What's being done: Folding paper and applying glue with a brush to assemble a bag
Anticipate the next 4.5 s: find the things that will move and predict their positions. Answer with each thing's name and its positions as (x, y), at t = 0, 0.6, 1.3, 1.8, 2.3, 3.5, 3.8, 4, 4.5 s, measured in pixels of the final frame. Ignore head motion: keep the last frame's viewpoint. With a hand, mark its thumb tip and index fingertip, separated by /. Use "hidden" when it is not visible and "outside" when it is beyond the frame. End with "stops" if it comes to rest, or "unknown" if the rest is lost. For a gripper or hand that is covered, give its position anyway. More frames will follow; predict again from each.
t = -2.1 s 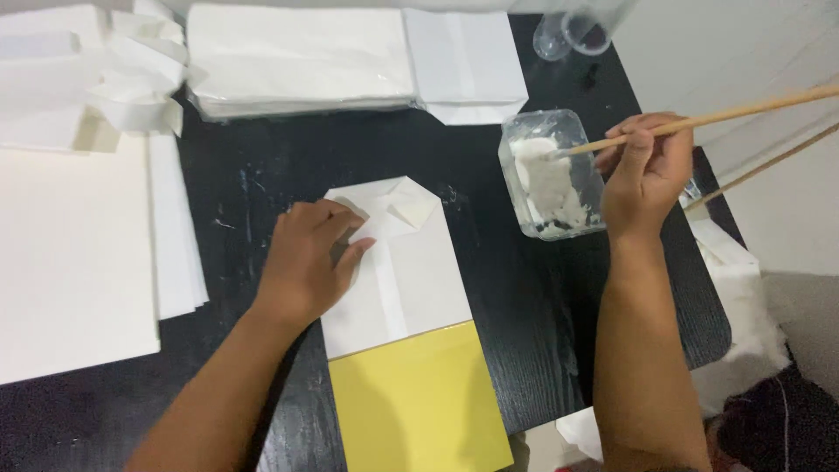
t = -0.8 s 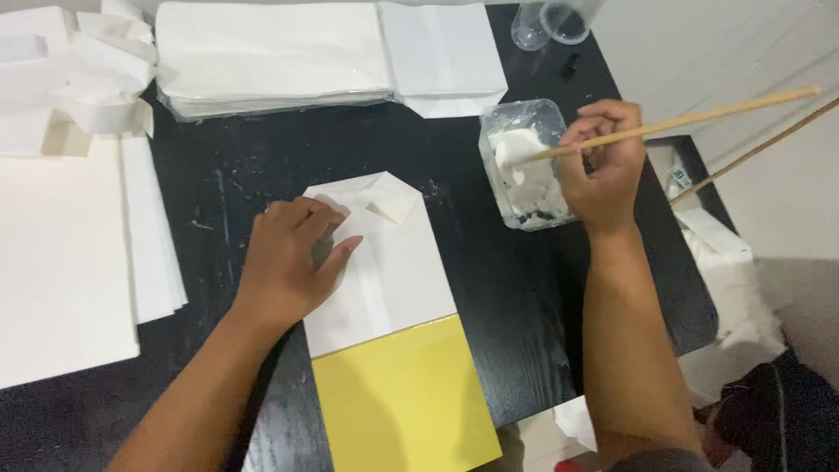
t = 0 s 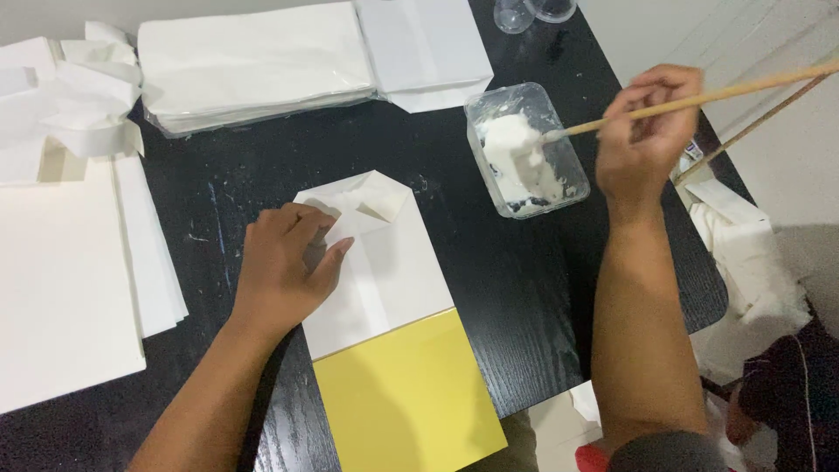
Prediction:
long wooden glue brush: (688, 102) (678, 83) (581, 115) (560, 127) (542, 141) (490, 171) (493, 172) (499, 166) (499, 160)
left hand: (345, 246)/(335, 224) (341, 245)/(329, 210) (351, 251)/(348, 218) (361, 243)/(339, 210) (392, 265)/(377, 234) (428, 310)/(402, 264) (428, 313)/(404, 270) (432, 315)/(408, 271) (432, 318)/(410, 273)
right hand: (635, 96)/(638, 83) (606, 107)/(619, 80) (558, 118)/(565, 105) (529, 127)/(540, 122) (495, 150)/(507, 135) (412, 207)/(425, 186) (414, 203)/(427, 182) (423, 208)/(433, 185) (430, 210)/(435, 183)

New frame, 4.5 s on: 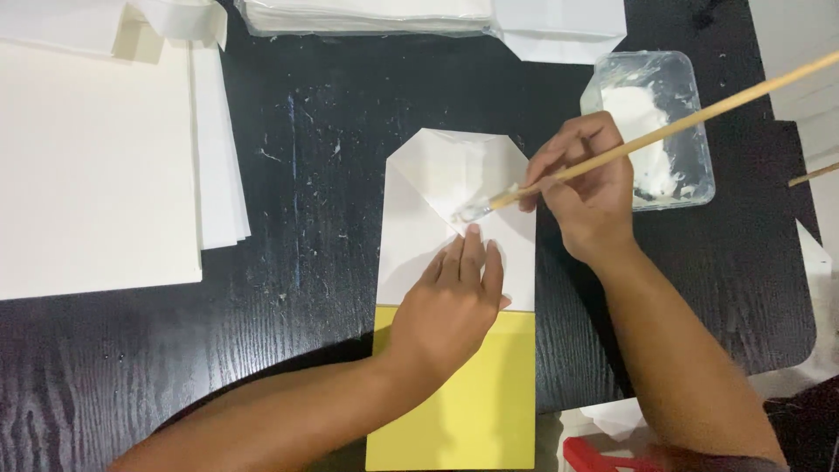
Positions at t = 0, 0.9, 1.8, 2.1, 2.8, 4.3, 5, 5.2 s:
long wooden glue brush: (646, 139) (646, 134) (671, 127) (662, 120) (687, 143) (674, 133) (719, 142) (675, 133)
left hand: (499, 296)/(491, 244) (503, 297)/(491, 250) (449, 237)/(456, 210) stops
right hand: (538, 180)/(556, 150) (537, 178)/(551, 148) (577, 156)/(596, 125) (554, 162)/(567, 136) (563, 171)/(577, 151) (550, 174)/(567, 150) (587, 159)/(598, 143) (550, 173)/(563, 153)

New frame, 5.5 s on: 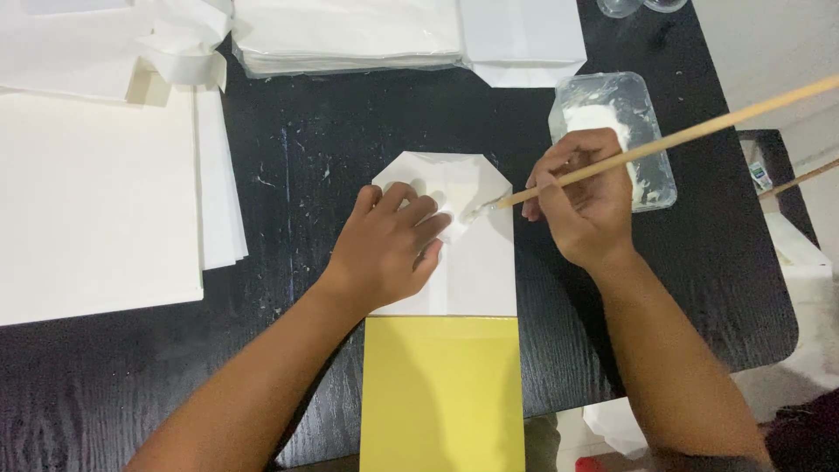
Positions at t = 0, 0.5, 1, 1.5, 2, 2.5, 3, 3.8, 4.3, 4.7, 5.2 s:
long wooden glue brush: (653, 147) (659, 139) (678, 151) (773, 131) (750, 121) (699, 112) (624, 133) (632, 148) stops
left hand: (437, 244)/(441, 226) (434, 242)/(441, 224) (434, 244)/(440, 227) (433, 243)/(439, 206) (428, 237)/(443, 208) (433, 232)/(439, 200) (434, 212)/(430, 188) (426, 210)/(421, 185) (424, 219)/(418, 208) (425, 228)/(416, 209) (427, 219)/(404, 209)
right hand: (541, 175)/(555, 160) (545, 173)/(558, 153) (575, 154)/(591, 143) (743, 100)/(714, 85) (689, 141)/(755, 28) (678, 127)/(711, 48) (639, 169)/(631, 96) (500, 199)/(490, 181) (469, 217)/(447, 202) (465, 217)/(431, 183) (462, 211)/(449, 168)

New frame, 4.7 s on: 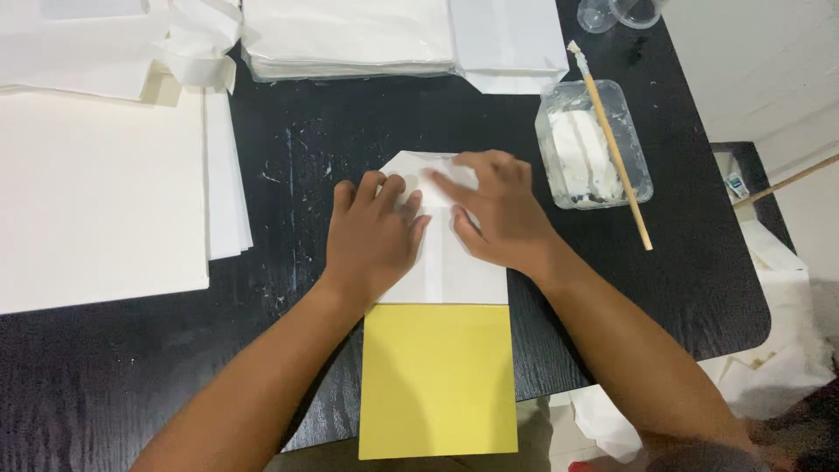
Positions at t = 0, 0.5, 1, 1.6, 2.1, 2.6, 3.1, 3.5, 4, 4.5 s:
left hand: (422, 220)/(414, 204) (425, 212)/(402, 203) (427, 225)/(404, 202) (418, 238)/(409, 225) (419, 233)/(412, 204) (422, 228)/(425, 193) (417, 214)/(408, 200) (407, 208)/(392, 211) (427, 227)/(413, 191) (436, 226)/(431, 194)
right hand: (460, 211)/(428, 178) (457, 205)/(445, 165) (467, 202)/(465, 189) (459, 208)/(449, 181) (451, 208)/(443, 173) (446, 218)/(427, 177) (458, 202)/(444, 175) (456, 206)/(446, 176) (470, 208)/(462, 186) (454, 214)/(443, 193)

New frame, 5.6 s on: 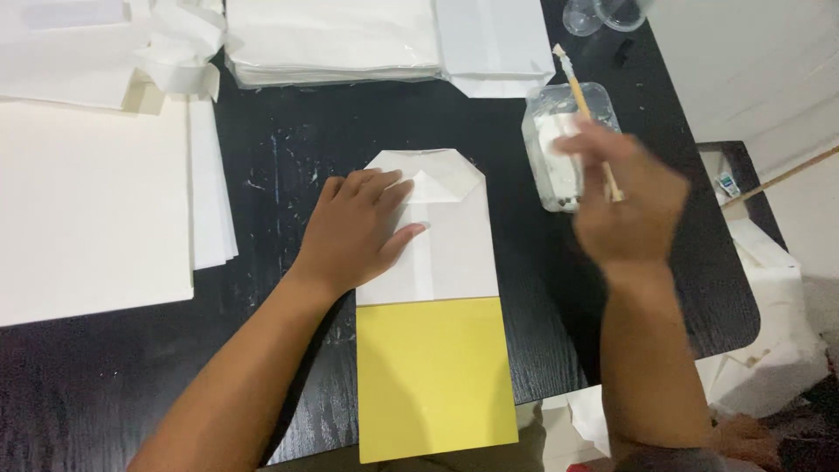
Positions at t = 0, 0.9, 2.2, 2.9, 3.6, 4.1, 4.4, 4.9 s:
long wooden glue brush: (596, 144) (596, 144) (757, 134) (755, 137) (732, 129) (722, 126) (689, 130) (571, 150)
white paper bag with yellow insert: (427, 298) (427, 298) (439, 319) (440, 320) (438, 347) stops
left hand: (419, 228)/(407, 188) (427, 230)/(415, 181) (411, 228)/(396, 174) (412, 230)/(397, 178) (407, 254)/(395, 210) (461, 275)/(457, 218) (466, 268)/(455, 205) (473, 274)/(451, 200)
right hand: (581, 142)/(569, 130) (604, 159)/(586, 142) (681, 129)/(710, 105) (670, 139)/(698, 113) (701, 127)/(708, 106) (697, 115)/(713, 102) (672, 120)/(681, 103) (479, 157)/(507, 136)

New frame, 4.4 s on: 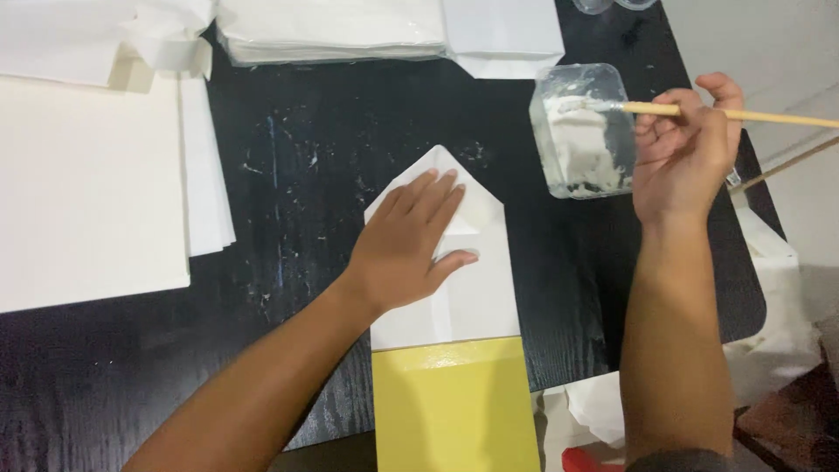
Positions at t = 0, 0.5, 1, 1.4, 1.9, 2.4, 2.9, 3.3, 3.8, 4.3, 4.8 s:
long wooden glue brush: (708, 113) (589, 132) (571, 137) (562, 141) (574, 143) (581, 140) (578, 151) (575, 151) (573, 155) (591, 168) (588, 152)
right hand: (690, 102)/(701, 84) (489, 140)/(520, 117) (466, 151)/(488, 116) (462, 157)/(480, 120) (466, 153)/(485, 121) (472, 143)/(490, 115) (474, 142)/(491, 114) (472, 147)/(488, 118) (474, 145)/(487, 118) (491, 144)/(507, 119) (486, 150)/(502, 117)

